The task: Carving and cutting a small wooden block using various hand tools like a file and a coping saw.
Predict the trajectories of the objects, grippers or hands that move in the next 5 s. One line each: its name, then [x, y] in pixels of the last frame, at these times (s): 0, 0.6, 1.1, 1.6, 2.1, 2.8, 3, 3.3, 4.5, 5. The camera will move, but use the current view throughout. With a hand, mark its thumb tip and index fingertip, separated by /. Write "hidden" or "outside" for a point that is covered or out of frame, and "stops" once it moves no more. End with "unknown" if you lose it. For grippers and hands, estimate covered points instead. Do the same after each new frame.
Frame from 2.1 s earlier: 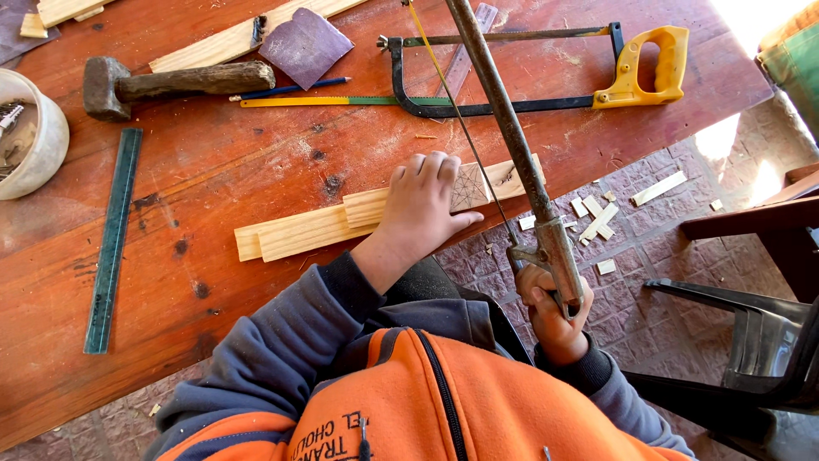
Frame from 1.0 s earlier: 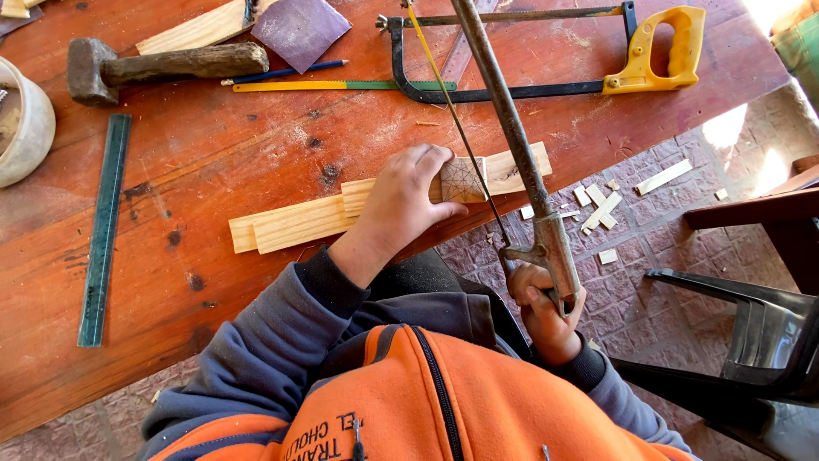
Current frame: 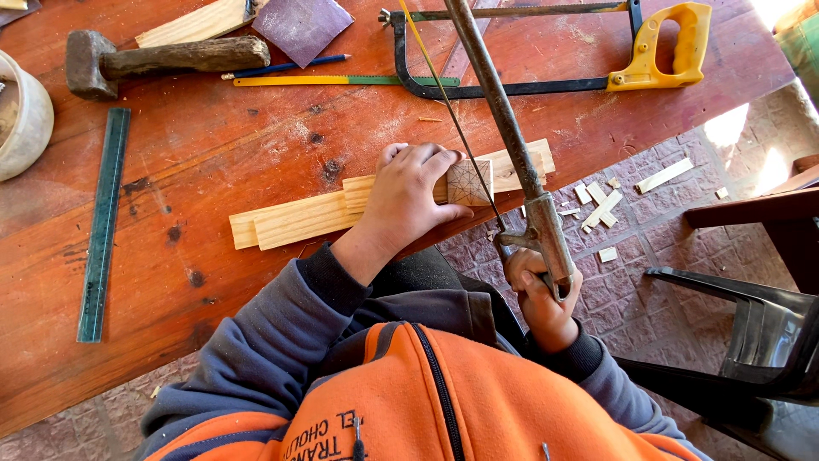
hacksaw with gray tubular metal frame: [508, 131] [504, 124] [507, 124] [509, 121] [514, 135] [556, 199] [540, 178] [530, 146] [522, 144] [519, 148]
small square wooden block with pencil markings: [470, 183] [469, 182] [469, 182] [474, 182] [484, 191] [481, 194] [483, 192] stops
left hand: [466, 215]/[460, 159] [476, 214]/[458, 158] [477, 214]/[456, 156] [478, 222]/[456, 163] [495, 226]/[464, 173] [494, 222]/[462, 169] [500, 222]/[462, 170] stops
right hand: [519, 275]/[518, 283] [519, 264]/[514, 275] [521, 259]/[513, 273] [528, 264]/[521, 277] [542, 271]/[537, 289] [592, 357]/[585, 374] [591, 355]/[579, 328] [545, 289]/[537, 297] [545, 278]/[543, 289] [539, 277]/[538, 289]

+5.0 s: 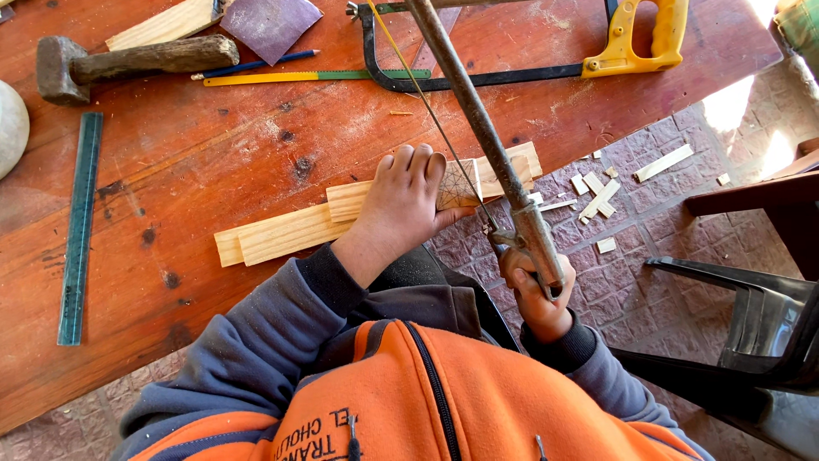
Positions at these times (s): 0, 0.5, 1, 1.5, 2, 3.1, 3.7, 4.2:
hacksaw with gray tubular metal frame: [488, 141] [489, 150] [501, 200] [491, 181] [484, 148] [551, 162] [483, 133] [487, 134]
right hand: [511, 272]/[512, 284] [515, 262]/[507, 285] [538, 321]/[534, 325] [556, 319]/[557, 332] [540, 281]/[531, 306] [585, 334]/[591, 294] [515, 259]/[514, 280] [517, 257]/[513, 277]

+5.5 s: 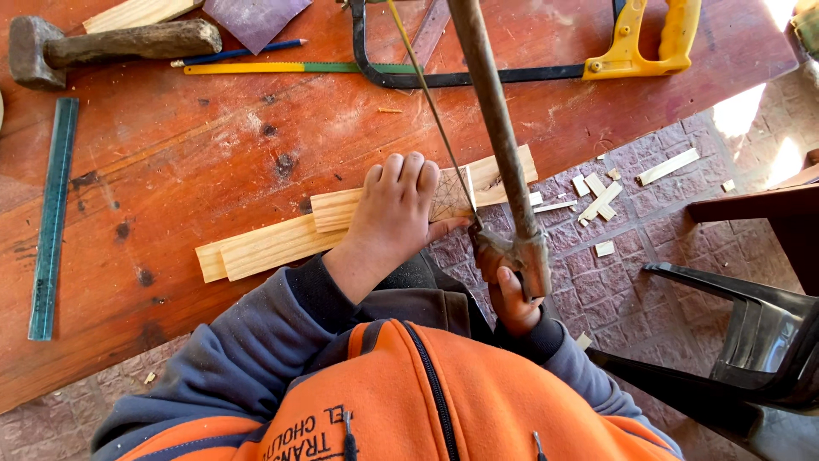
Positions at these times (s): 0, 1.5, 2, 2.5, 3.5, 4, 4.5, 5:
hacksaw with gray tubular metal frame: [499, 138] [512, 169] [506, 185] [508, 176] [501, 161] [494, 137] [489, 140] [473, 139]
small square wooden block with pencil markings: [450, 191] [436, 170] [437, 177] [440, 174] [441, 180] stops
short pine plank with a dark knot: [424, 191] [412, 192] [416, 190] [416, 190] [414, 186] [414, 185] [414, 185] [404, 190]
left hand: [472, 222]/[426, 173] [453, 206]/[416, 148] [449, 211]/[420, 152] [455, 206]/[426, 147] [455, 216]/[427, 159] stops
right hand: [501, 266]/[492, 282] [557, 347]/[562, 357] [550, 342]/[537, 338] [545, 339]/[539, 354] [542, 313]/[550, 257] [519, 290]/[514, 302] [509, 285]/[507, 298] [502, 274]/[494, 287]

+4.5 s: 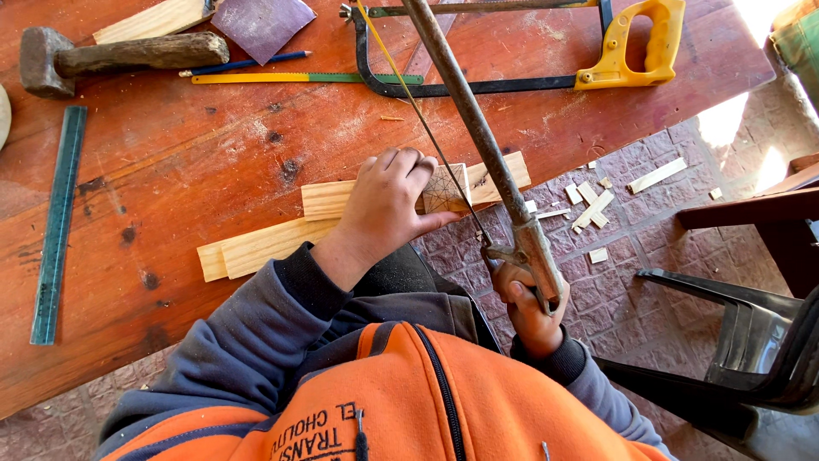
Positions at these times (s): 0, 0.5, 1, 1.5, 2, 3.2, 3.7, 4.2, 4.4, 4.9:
hacksaw with gray tubular metal frame: [486, 147] [471, 146] [491, 160] [532, 201] [463, 130] [354, 128] [449, 112] [446, 107] [437, 106] [407, 130]
small square wooden block with pencil markings: [445, 188] [445, 190] [442, 191] [445, 189] [382, 132] [284, 120] [272, 147] [288, 124] [277, 133] [298, 177]
left hand: [456, 221]/[433, 166] [456, 223]/[428, 164] [458, 223]/[424, 163] [463, 224]/[427, 171] [374, 144]/[376, 161] [251, 135]/[308, 145] [304, 186]/[252, 116] [272, 151]/[293, 115] [294, 166]/[270, 103] [285, 178]/[279, 157]
right hand: [508, 285]/[506, 298] [501, 276]/[493, 289] [511, 297]/[502, 312] [566, 379]/[563, 391] [530, 329]/[511, 324] [425, 344]/[430, 356] [463, 324]/[472, 340] [474, 316]/[481, 329] [465, 312]/[473, 327] [440, 344]/[449, 351]

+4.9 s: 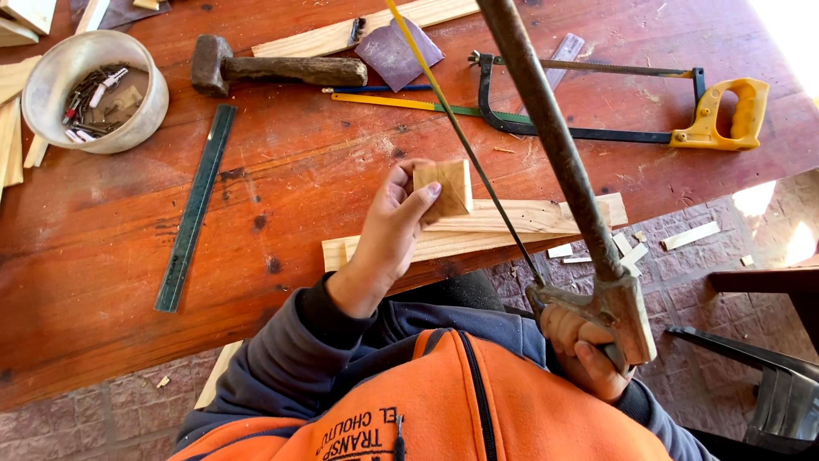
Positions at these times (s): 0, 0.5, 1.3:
hacksaw with gray tubular metal frame: [561, 160] [479, 178] [250, 294]
small square wooden block with pencil markings: [443, 188] [414, 203] [393, 224]
left hand: [433, 188]/[427, 170] [388, 187]/[431, 212] [378, 208]/[395, 221]
right hand: [579, 350]/[577, 359] [543, 342]/[559, 344] [508, 360]/[509, 350]

